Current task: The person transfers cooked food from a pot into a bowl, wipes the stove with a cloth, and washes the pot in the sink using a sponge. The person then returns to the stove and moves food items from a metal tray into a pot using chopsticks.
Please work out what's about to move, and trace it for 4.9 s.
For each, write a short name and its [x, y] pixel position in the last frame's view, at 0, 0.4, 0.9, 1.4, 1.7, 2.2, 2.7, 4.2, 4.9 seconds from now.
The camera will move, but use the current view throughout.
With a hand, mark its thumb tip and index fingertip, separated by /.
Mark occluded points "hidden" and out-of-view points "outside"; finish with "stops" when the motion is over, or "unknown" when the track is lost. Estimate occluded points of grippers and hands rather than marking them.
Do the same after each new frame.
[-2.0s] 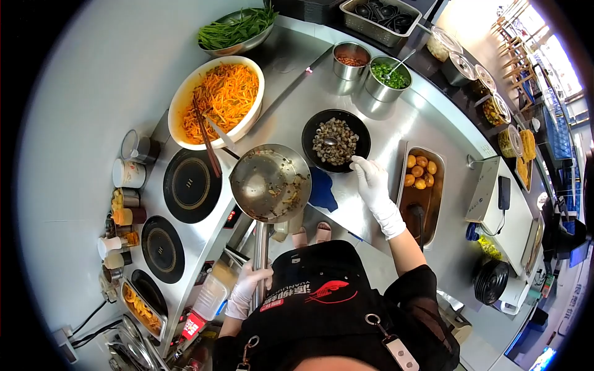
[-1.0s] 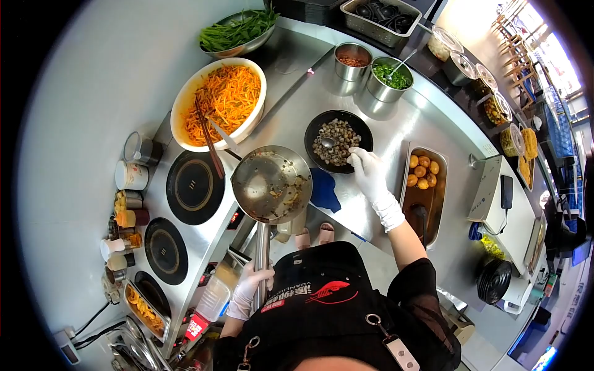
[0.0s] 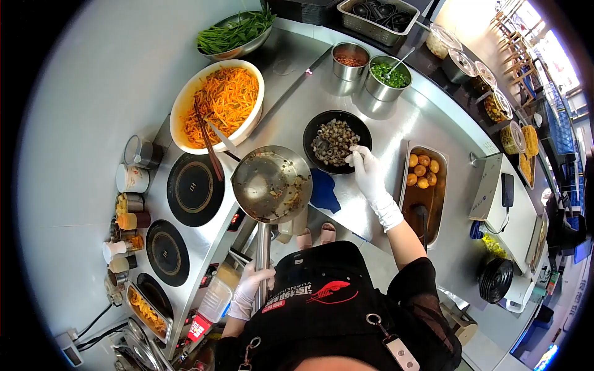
long metal spoon: [338, 148] [338, 148] [339, 147] [335, 150] [333, 162] [350, 156] [360, 152] [349, 164] [351, 161]
right hand: [355, 153]/[352, 149] [359, 152]/[356, 149] [362, 148]/[356, 147] [366, 156]/[360, 153] [350, 189]/[348, 179] [361, 173]/[358, 163] [361, 165]/[362, 162] [358, 182]/[358, 175] [365, 171]/[363, 167]

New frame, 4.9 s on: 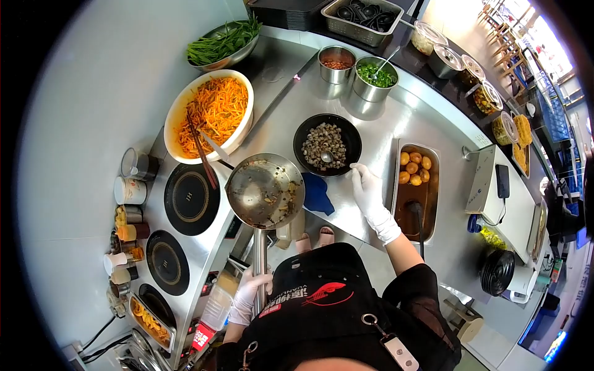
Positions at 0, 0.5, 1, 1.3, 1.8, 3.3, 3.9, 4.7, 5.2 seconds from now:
long metal spoon: [340, 162] [339, 164] [331, 162] [303, 209] [334, 163] [335, 167] [331, 169] [331, 156] [352, 145]
right hand: [354, 171]/[352, 168] [362, 166]/[356, 166] [366, 167]/[358, 166] [321, 222]/[317, 217] [348, 176]/[346, 169] [352, 178]/[349, 172] [344, 183]/[342, 175] [356, 171]/[352, 166] [360, 166]/[361, 158]

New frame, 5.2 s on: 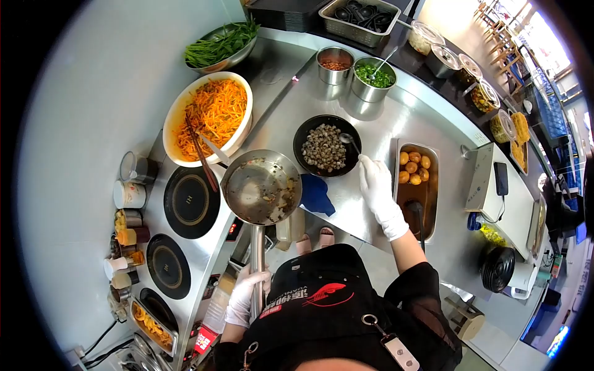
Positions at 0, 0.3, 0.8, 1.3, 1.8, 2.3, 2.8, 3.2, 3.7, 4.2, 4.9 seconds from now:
steel saucepan with long handle: [262, 188] [263, 191] [260, 193] [260, 193] [260, 192] [260, 191] [259, 190] [260, 193] [262, 200] [266, 214] [246, 279]
long metal spoon: [353, 146] [342, 161] [348, 152] [334, 148] [344, 164] [346, 162] [344, 172] [339, 176] [335, 165] [320, 112] [320, 112]
black bowl of cooked snails: [328, 146] [328, 146] [328, 146] [328, 146] [328, 146] [328, 146] [328, 146] [328, 146] [328, 146] [325, 144] [313, 91]
left hand: [267, 274]/[267, 266] [268, 274]/[267, 267] [268, 275]/[267, 267] [268, 274]/[267, 267] [266, 273]/[266, 266] [264, 274]/[263, 266] [256, 275]/[257, 267] [250, 276]/[252, 269] [251, 282]/[254, 275] [274, 297]/[274, 289] [295, 338]/[293, 331]
right hand: [361, 166]/[361, 158] [344, 173]/[344, 167] [369, 147]/[362, 148] [346, 153]/[341, 145] [365, 185]/[353, 171] [360, 185]/[353, 172] [353, 201]/[351, 187] [346, 205]/[343, 194] [335, 199]/[336, 181] [349, 159]/[346, 153] [310, 190]/[308, 175]

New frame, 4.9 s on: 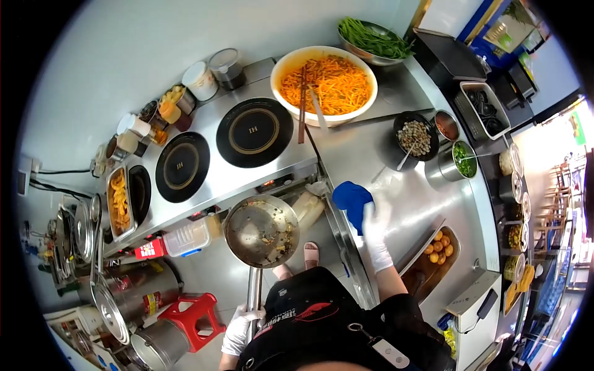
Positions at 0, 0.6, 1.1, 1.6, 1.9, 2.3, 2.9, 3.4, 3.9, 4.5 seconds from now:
steel saucepan with long handle: [262, 233] [208, 266] [207, 219] [213, 195] [216, 194] [202, 210] [182, 321] [169, 340] [150, 299] [151, 284]
blue cleaning cloth: [353, 202] [351, 199] [399, 95] [395, 90] [383, 94] [361, 132] [376, 177] [223, 173] [166, 187] [152, 160]
left hand: [264, 314]/[265, 307] [227, 332]/[227, 332] [228, 285]/[229, 291] [241, 254]/[241, 259] [246, 256]/[246, 259] [236, 290]/[237, 288] [237, 364]/[235, 358] outside [184, 334]/[185, 333] [177, 317]/[177, 319]
right hand: [369, 205]/[376, 193] [358, 188]/[358, 184] [405, 81]/[406, 81] [380, 92]/[383, 88] [369, 99]/[370, 96] [368, 136]/[365, 123] [375, 189]/[378, 177] [225, 175]/[228, 160] [171, 189]/[167, 181] [154, 163]/[150, 156]

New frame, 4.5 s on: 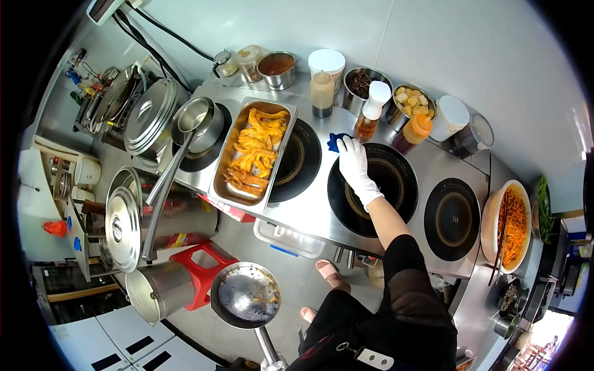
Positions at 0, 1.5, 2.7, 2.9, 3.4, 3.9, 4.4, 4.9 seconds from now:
steel saucepan with long handle: [246, 296] [248, 292] [265, 288] [274, 279] [281, 285] [227, 342] [205, 367] [185, 359]
blue cleaning cloth: [339, 143] [304, 233] [354, 221] [372, 226] [474, 284] [451, 336] [414, 356] [415, 354]
left hand: [283, 361]/[279, 362] [283, 361]/[281, 354] [292, 360]/[290, 350] [294, 356]/[292, 346] [290, 360]/[289, 349] outside outside outside
right hand: [344, 152]/[343, 139] [318, 248]/[310, 238] [361, 242]/[360, 227] [377, 247]/[378, 233] [467, 293]/[474, 289] [439, 343]/[449, 338] [421, 359]/[426, 355] [408, 356]/[412, 354]

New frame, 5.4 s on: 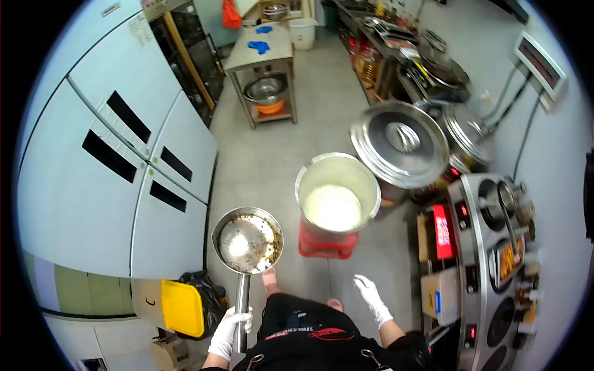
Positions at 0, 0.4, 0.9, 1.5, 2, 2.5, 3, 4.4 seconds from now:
steel saucepan with long handle: [248, 241] [218, 147] [280, 60] [329, 39] [341, 34] [330, 23] [331, 13] [356, 20]
left hand: [250, 316]/[251, 310] [201, 200]/[204, 199] [253, 83]/[256, 86] [311, 46]/[312, 49] [330, 38]/[330, 39] [325, 26]/[324, 27] [327, 15]/[328, 17] [345, 15]/[345, 17]
right hand: [356, 284]/[357, 278] [337, 284]/[337, 288] [321, 174]/[321, 180] [353, 131]/[351, 139] [369, 102]/[372, 109] [345, 48]/[345, 53] [341, 29]/[341, 31] [370, 24]/[372, 25]

